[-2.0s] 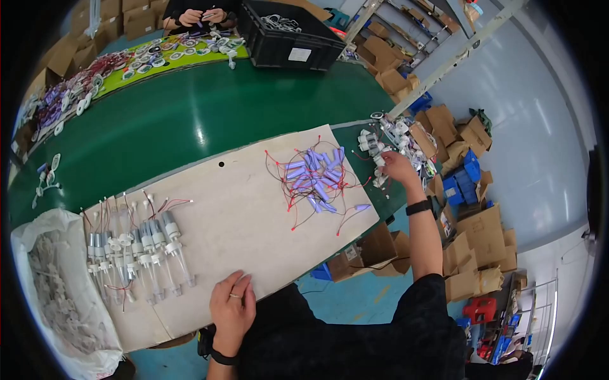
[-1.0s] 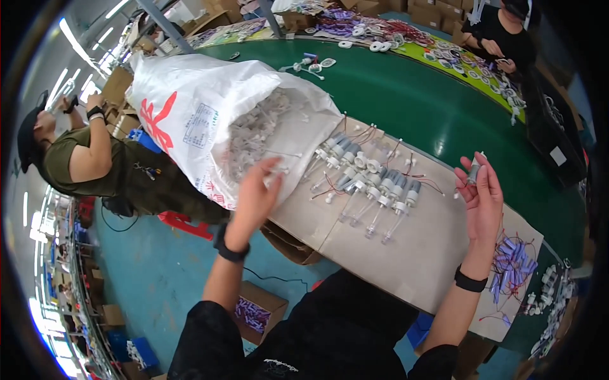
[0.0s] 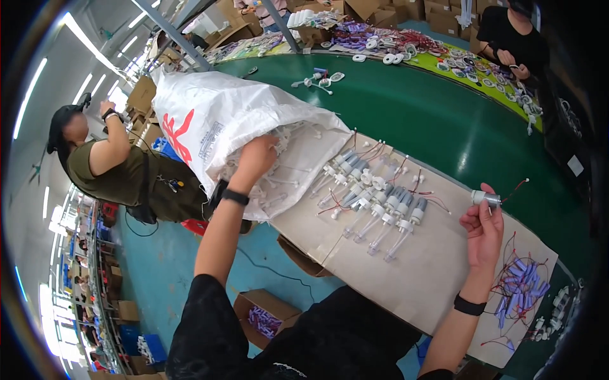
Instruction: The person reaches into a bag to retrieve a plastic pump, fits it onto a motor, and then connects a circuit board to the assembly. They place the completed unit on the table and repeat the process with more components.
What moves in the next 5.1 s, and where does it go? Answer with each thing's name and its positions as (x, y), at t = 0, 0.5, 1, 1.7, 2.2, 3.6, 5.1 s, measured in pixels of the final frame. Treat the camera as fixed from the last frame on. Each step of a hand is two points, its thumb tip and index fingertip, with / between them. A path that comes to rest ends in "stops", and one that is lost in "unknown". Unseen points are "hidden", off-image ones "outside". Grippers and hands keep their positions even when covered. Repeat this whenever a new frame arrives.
grey and white motor with red wire: (485, 199) (483, 200) (479, 199) (508, 207) (504, 207) (496, 208) (494, 217)
clear plastic pump tube with white fitting: hidden hidden (274, 138) (467, 235) (459, 202) (466, 215) (466, 222)
left hand: (275, 151)/(276, 142) (285, 139)/(281, 126) (275, 149)/(270, 134) (475, 223)/(466, 219) (457, 211)/(463, 187) (470, 212)/(473, 203) (473, 218)/(475, 209)
right hand: (486, 201)/(484, 185) (482, 202)/(480, 187) (478, 199)/(475, 184) (511, 207)/(508, 195) (507, 207)/(502, 198) (503, 211)/(499, 194) (496, 222)/(497, 206)

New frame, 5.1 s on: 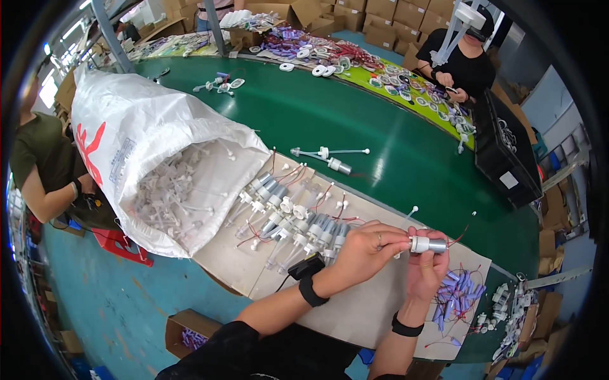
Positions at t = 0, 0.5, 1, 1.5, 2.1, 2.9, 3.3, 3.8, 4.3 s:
grey and white motor with red wire: (427, 245) (447, 248) (429, 247) (421, 242) (431, 240) (430, 241) (434, 242) (432, 243) (389, 238)
clear plastic pump tube with white fitting: (398, 251) (411, 264) (400, 257) (398, 255) (415, 248) (413, 252) (418, 249) (415, 252) (368, 257)
clear plastic pump tube with white fitting: (394, 244) (394, 244) (394, 244) (394, 244) (394, 244) (394, 244) (394, 244) (390, 233) (362, 234)
assembled motor and pump tube unit: (330, 160) (330, 160) (330, 160) (330, 160) (318, 151) (297, 150) (270, 183) hidden hidden
left hand: (405, 246)/(408, 238) (399, 236)/(397, 232) (395, 247)/(400, 229) (399, 258)/(404, 234) (312, 145)/(314, 127) (294, 160)/(282, 156) (273, 194)/(254, 183) (389, 249)/(386, 232) (353, 225)/(360, 217)
right hand: (430, 251)/(430, 233) (456, 256)/(451, 230) (440, 254)/(435, 223) (423, 239)/(425, 214) (430, 231)/(435, 215) (427, 232)/(432, 215) (432, 232)/(438, 220) (429, 234)/(435, 224) (378, 238)/(393, 223)

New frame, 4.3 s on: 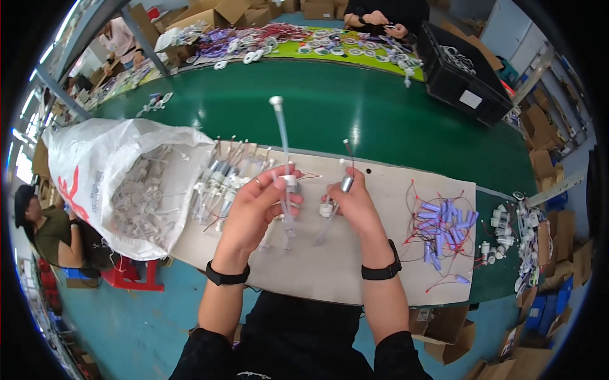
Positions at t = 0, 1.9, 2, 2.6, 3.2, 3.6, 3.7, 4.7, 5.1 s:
grey and white motor with red wire: (345, 186) (327, 194) stops
clear plastic pump tube with white fitting: (326, 210) (309, 214) stops
clear plastic pump tube with white fitting: (288, 182) (328, 127) (320, 129) (314, 147) (326, 157) (332, 163) (332, 165) (335, 168) (337, 171)
grey and white motor with red wire: hidden (432, 160) (409, 150) (366, 147) (366, 158) (369, 155) (368, 157) (368, 161) (373, 164)
left hand: (280, 177)/(292, 169) (299, 122)/(303, 115) (311, 130)/(313, 121) (315, 145)/(313, 137) (325, 153)/(325, 146) (332, 160)/(334, 151) (334, 162)/(335, 153) (337, 164)/(339, 154) (341, 166)/(341, 157)
right hand: (332, 189)/(347, 171) (455, 161)/(445, 137) (432, 153)/(423, 130) (370, 151)/(373, 130) (358, 165)/(366, 141) (381, 154)/(370, 142) (381, 155)/(369, 144) (367, 158)/(367, 155) (374, 161)/(370, 151)

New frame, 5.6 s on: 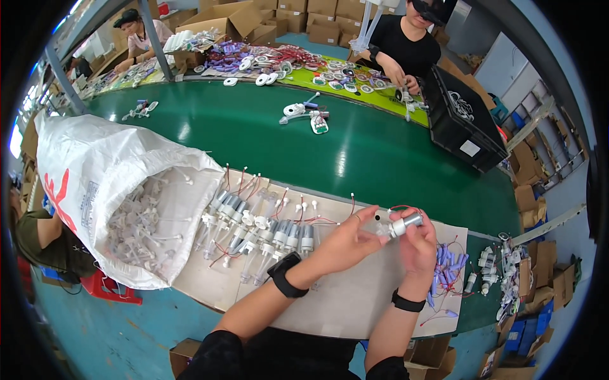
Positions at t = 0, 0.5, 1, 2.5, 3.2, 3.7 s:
clear plastic pump tube with white fitting: (383, 228) (361, 244) (353, 240) hidden (335, 257) (335, 257)
grey and white motor with red wire: (404, 224) (384, 243) hidden (327, 231) (346, 241) (346, 241)
grey and white motor with red wire: hidden hidden hidden (491, 263) (385, 193) (379, 198)
left hand: (379, 236)/(377, 215) (364, 248)/(361, 228) (352, 256)/(344, 240) (333, 238)/(317, 232) (125, 230)/(123, 218) (140, 235)/(134, 224)
right hand: (412, 227)/(406, 213) (385, 227)/(384, 221) (360, 224)/(363, 224) (493, 262)/(495, 251) (387, 199)/(386, 181) (383, 204)/(383, 186)

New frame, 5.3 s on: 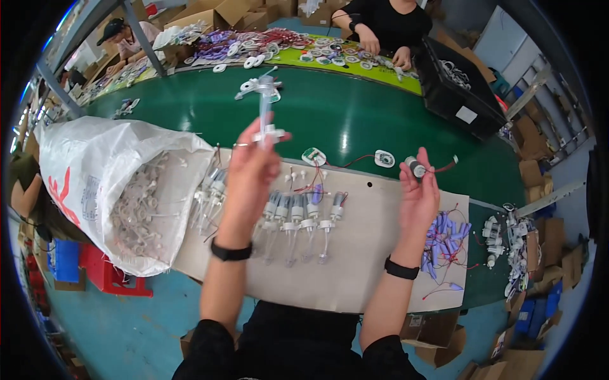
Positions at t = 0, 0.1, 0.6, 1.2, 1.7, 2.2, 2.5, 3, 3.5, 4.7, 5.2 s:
grey and white motor with red wire: (416, 168) (416, 163) (372, 174) (368, 174) (366, 173) (366, 173) (365, 174) (366, 172) (447, 154) (451, 161) (376, 155)
clear plastic pump tube with white fitting: (267, 135) (306, 135) (325, 174) (319, 177) (318, 173) (319, 170) (310, 166) (335, 183) (419, 178) (423, 170) (383, 179)
green circuit board in white housing with battery: (314, 157) (314, 157) (314, 157) (314, 157) (314, 157) (314, 157) (314, 157) (314, 157) (313, 159) (310, 131) (312, 127)
left hand: (260, 146)/(261, 123) (300, 135)/(307, 121) (319, 172)/(338, 158) (326, 167)/(333, 169) (326, 165)/(335, 166) (341, 168)/(349, 172) (341, 172)/(347, 173) (342, 164)/(352, 161) (311, 159)/(310, 143) (307, 130)/(304, 122) (306, 126)/(304, 115)
right hand: (430, 171)/(426, 156) (425, 173)/(421, 155) (389, 175)/(376, 159) (367, 181)/(370, 162) (360, 178)/(364, 162) (371, 180)/(370, 162) (358, 181)/(365, 164) (400, 154)/(388, 146) (473, 130)/(467, 121) (479, 134)/(475, 127) (365, 120)/(363, 119)

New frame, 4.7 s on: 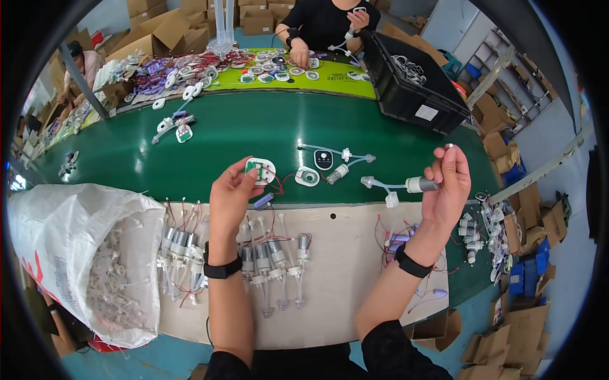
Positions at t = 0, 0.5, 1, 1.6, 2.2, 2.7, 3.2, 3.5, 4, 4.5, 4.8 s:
grey and white motor with red wire: (422, 184) (337, 190) hidden hidden hidden hidden hidden hidden hidden hidden hidden
clear plastic pump tube with white fitting: (391, 199) (348, 217) (324, 231) (354, 220) (353, 218) (318, 238) (338, 189) (337, 188) hidden hidden hidden
green circuit board in white housing with battery: (260, 171) (261, 167) (267, 167) (262, 172) (253, 169) (264, 164) (265, 165) (266, 166) (270, 163) stops
left hand: (257, 170)/(253, 160) (255, 167)/(251, 153) (259, 167)/(256, 153) (253, 174)/(261, 164) (249, 173)/(254, 171) (263, 172)/(267, 166) (257, 170)/(253, 150) (259, 171)/(257, 153) stops
right hand: (452, 151)/(446, 144) (321, 153)/(318, 151) (283, 168)/(283, 165) (274, 168)/(275, 162) (267, 172)/(268, 168) (273, 174)/(273, 167) stops

